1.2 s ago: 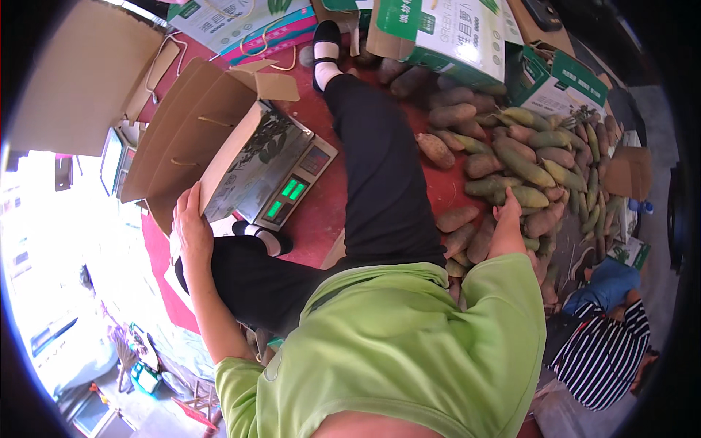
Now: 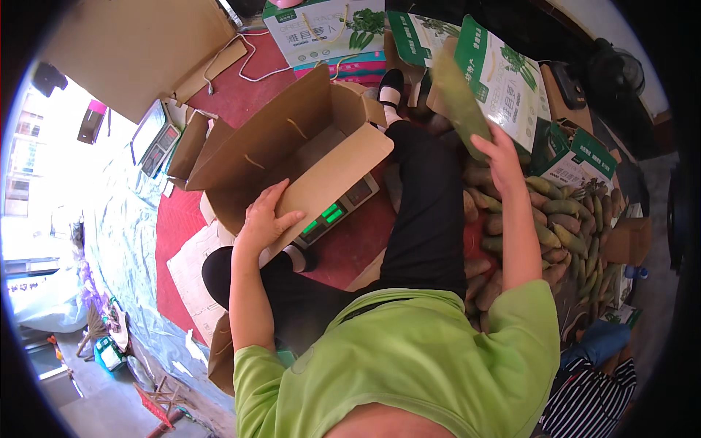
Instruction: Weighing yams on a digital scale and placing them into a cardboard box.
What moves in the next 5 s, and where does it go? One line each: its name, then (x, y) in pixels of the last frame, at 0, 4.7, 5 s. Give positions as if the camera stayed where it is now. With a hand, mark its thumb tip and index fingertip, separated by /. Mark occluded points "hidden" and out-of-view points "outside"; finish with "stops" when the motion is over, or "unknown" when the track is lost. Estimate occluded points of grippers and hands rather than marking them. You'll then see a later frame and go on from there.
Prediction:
right hand: (475, 137)/(474, 117) (361, 112)/(357, 102) (362, 110)/(357, 102)

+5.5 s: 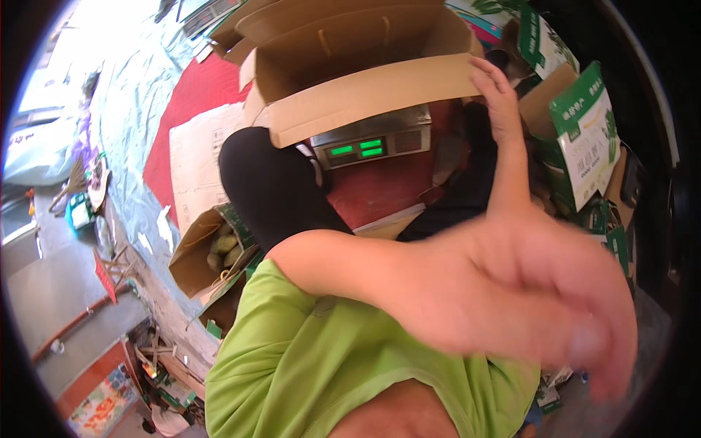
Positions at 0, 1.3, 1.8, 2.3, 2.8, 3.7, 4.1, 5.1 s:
brown cardboard box with rope handles: (356, 66) (364, 57) (374, 61) (378, 64) (371, 67) (357, 67) stops
brown tapered yam: hidden hidden (487, 271) (463, 269) (473, 272) (510, 236) (559, 153) hidden
right hand: (474, 74)/(471, 61) (483, 75)/(476, 63) (537, 148)/(539, 138) (467, 277)/(473, 270) (452, 266)/(452, 260) (499, 238)/(516, 230) (557, 166)/(583, 153) (538, 157)/(544, 147)

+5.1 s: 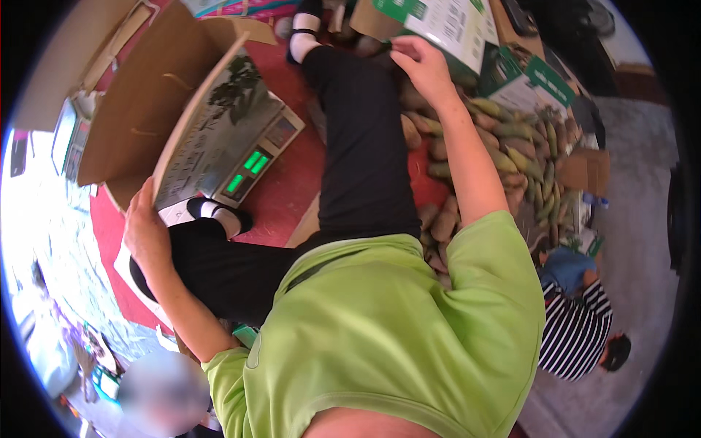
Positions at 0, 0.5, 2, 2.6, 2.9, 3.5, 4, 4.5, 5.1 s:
long reddish-brown yam: (445, 219) (445, 219) (437, 181) (417, 72) outside (199, 86) hidden hidden hidden
left hand: (146, 209)/(149, 178) (143, 206)/(144, 175) (166, 170)/(168, 150) (171, 173)/(174, 153) (171, 171)/(171, 152) (164, 177)/(166, 149) (163, 180)/(165, 149) (163, 183)/(166, 149) (330, 102)/(336, 85)
right hand: (393, 56)/(394, 44) (455, 201)/(460, 198) (435, 198)/(450, 180) (420, 88)/(433, 52) outside (285, 13)/outside (367, 76)/(369, 65) (353, 92)/(358, 80) (362, 142)/(363, 136)

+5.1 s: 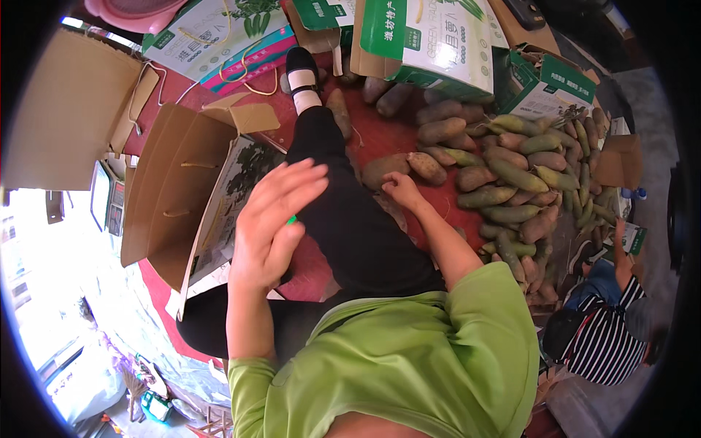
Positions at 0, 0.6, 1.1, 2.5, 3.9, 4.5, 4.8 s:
short tan yam: (426, 168) (426, 168) (426, 168) (419, 163) (202, 129) (210, 219) (210, 219)
left hand: (312, 215)/(320, 183) (333, 117)/(352, 122) (334, 114)/(337, 112) (254, 256)/(249, 240) (204, 265)/(195, 259) (204, 261)/(200, 259) (200, 261)/(199, 259)
right hand: (384, 187)/(384, 179) (387, 200)/(385, 195) (390, 205)/(387, 201) (414, 160)/(422, 151) (183, 183)/(150, 144) (287, 117)/(280, 105) (399, 172)/(398, 162)

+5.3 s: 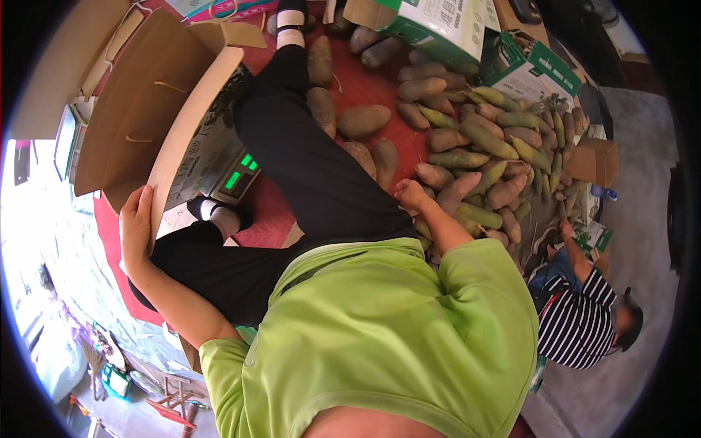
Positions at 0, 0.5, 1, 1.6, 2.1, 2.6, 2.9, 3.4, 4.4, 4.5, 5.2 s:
long purplish-brown yam: (434, 175) (428, 170) (436, 161) (386, 46) (183, 40) (173, 127) stops
gray-brown oval yam: (384, 162) (384, 162) (384, 162) (384, 162) (384, 162) (384, 162) (384, 162) (384, 162) (388, 96) (385, 83) (192, 42)
left hand: (145, 188)/(148, 190) (147, 188)/(149, 190) (155, 191)/(154, 191) (166, 193)/(161, 195) (168, 196)/(161, 198) (158, 192)/(157, 194) (152, 191)/(150, 192) (149, 190)/(150, 192) (160, 190)/(156, 194) stops
right hand: (394, 194)/(395, 190) (419, 171)/(419, 156) (430, 167)/(432, 157) (411, 51)/(422, 27) (179, 33)/(170, 2) (217, 36)/(211, 18) (362, 79)/(361, 70) (394, 163)/(405, 153) (380, 113)/(398, 85) (376, 100)/(395, 70) (175, 49)/(168, 4)

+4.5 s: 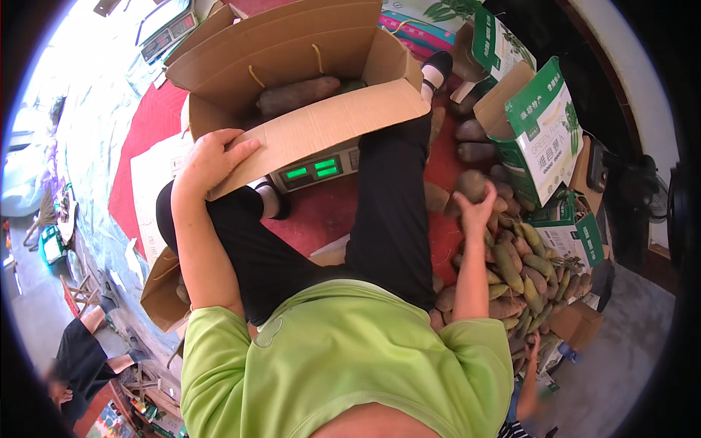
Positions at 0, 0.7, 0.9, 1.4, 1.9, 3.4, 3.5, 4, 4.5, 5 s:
brown cardboard box with rope handles: (301, 93) (303, 94) (299, 95) (298, 87) (291, 81) (289, 101) (286, 101) (288, 90) (288, 90) (296, 97)
gray-brown oval yam: (472, 185) (379, 45) (351, 74) stops
large brown yam: (431, 285) (431, 285) (431, 285) (431, 285) (425, 283) (286, 78) (288, 98) stops
left hand: (256, 143)/(242, 140) (257, 140)/(246, 139) (248, 140)/(242, 135) (235, 130)/(230, 130) (229, 128)/(227, 128) (262, 135)/(229, 95) (260, 133)/(228, 93) (260, 135)/(234, 103) (256, 131)/(232, 102) (254, 130)/(231, 100)
right hand: (458, 194)/(485, 180) (378, 45)/(403, 2) (427, 73)/(443, 54) (438, 254)/(448, 246) (412, 299)/(422, 286) (325, 67)/(344, 24) (343, 71)/(356, 33) (456, 236)/(466, 225) (436, 300)/(444, 285) (461, 303)/(467, 293)

